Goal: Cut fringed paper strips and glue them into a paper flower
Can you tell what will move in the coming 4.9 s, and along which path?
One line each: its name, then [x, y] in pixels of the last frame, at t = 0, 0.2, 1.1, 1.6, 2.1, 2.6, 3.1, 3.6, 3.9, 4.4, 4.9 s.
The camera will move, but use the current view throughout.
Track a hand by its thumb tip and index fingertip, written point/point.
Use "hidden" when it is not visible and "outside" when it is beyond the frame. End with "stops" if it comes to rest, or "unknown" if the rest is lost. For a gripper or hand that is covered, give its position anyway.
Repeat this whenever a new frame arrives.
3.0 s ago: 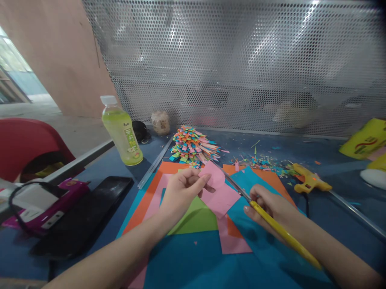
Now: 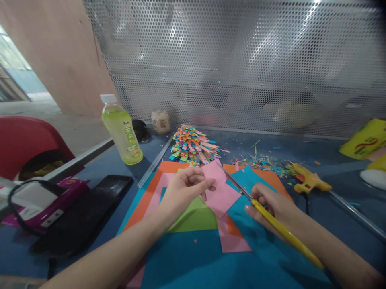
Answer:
left hand: [216, 180]/[212, 178] [214, 178]/[208, 174] [213, 179]/[208, 176] [213, 178]/[209, 178] [210, 176]/[206, 174] [212, 177]/[209, 176] [207, 174]/[208, 173] [210, 174]/[209, 177] [211, 175]/[210, 176] [212, 176]/[210, 173] [215, 181]/[210, 175]

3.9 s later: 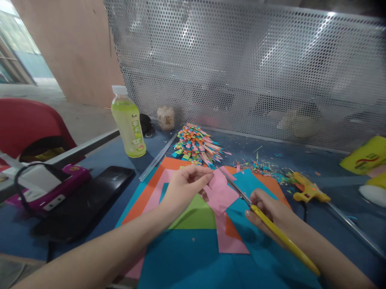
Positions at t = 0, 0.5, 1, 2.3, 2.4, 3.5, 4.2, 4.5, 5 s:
left hand: [215, 175]/[214, 176] [216, 175]/[214, 172] [218, 181]/[214, 175] [220, 180]/[217, 179] [220, 180]/[217, 179] [220, 179]/[216, 179] [220, 179]/[216, 180] [217, 176]/[213, 176] [217, 178]/[215, 178]

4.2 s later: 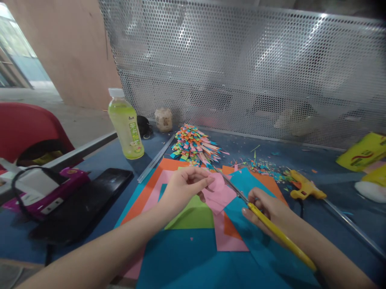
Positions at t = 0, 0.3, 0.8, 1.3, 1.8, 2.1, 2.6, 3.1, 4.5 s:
yellow-handled scissors: [252, 207] [253, 206] [253, 206] [253, 208] [255, 201] [256, 201] [260, 199] [255, 203] [254, 197]
small pink paper sheet: [220, 195] [220, 195] [220, 196] [219, 195] [220, 192] [207, 175] [207, 175] [207, 175] [216, 185]
pink paper circle: hidden hidden hidden [209, 175] [214, 177] [229, 195] [237, 211] [230, 194] [235, 204]
left hand: [217, 179]/[213, 180] [214, 176]/[210, 176] [214, 178]/[212, 178] [207, 171]/[205, 170] [217, 180]/[209, 176] [231, 197]/[223, 194] [237, 216]/[235, 223] [231, 199]/[226, 204] [206, 197]/[203, 197]
right hand: [241, 207]/[253, 210] [241, 207]/[254, 210] [241, 207]/[254, 210] [240, 208]/[253, 211] [240, 201]/[249, 202] [234, 205]/[248, 198] [238, 205]/[251, 195] [236, 207]/[248, 199] [240, 204]/[251, 192]

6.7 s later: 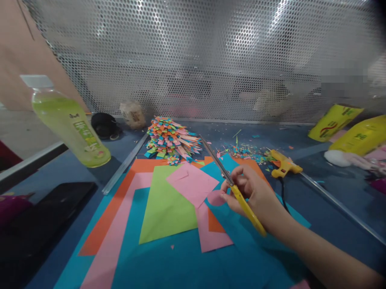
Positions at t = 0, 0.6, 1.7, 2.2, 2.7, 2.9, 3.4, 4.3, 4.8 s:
yellow-handled scissors: [234, 189] [235, 187] [235, 198] [237, 202] [235, 202] [236, 202] [236, 203] stops
pink paper circle: [217, 197] [216, 199] [191, 173] [193, 177] [194, 179] [195, 180] [192, 177] stops
right hand: [218, 197]/[232, 184] [217, 198]/[231, 183] [220, 205]/[228, 196] [220, 207]/[227, 198] [221, 206]/[227, 198] [223, 205]/[229, 201] [222, 207]/[227, 201] [221, 206]/[229, 202] [220, 209]/[225, 203]

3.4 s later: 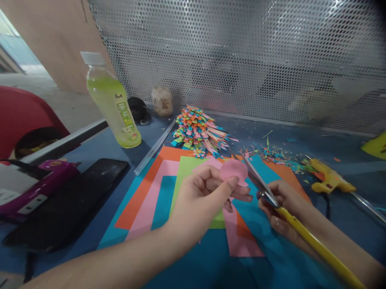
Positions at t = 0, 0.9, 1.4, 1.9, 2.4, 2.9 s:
left hand: [241, 177]/[229, 188] [243, 178]/[231, 190] [241, 177]/[231, 189] [245, 181]/[233, 196] [242, 180]/[232, 194] [239, 176]/[228, 188]

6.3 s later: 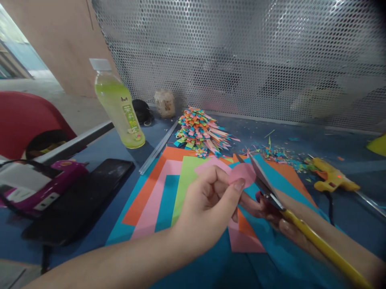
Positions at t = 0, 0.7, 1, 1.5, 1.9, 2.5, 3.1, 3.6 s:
pink paper circle: [242, 175] [241, 175] [240, 175] [238, 171] [235, 170] [237, 172] [234, 169] [237, 172]
left hand: [244, 177]/[237, 190] [243, 178]/[237, 191] [243, 177]/[236, 190] [240, 175]/[230, 188] [237, 170]/[227, 183] [238, 173]/[228, 187] [234, 168]/[223, 183] [237, 171]/[228, 184]

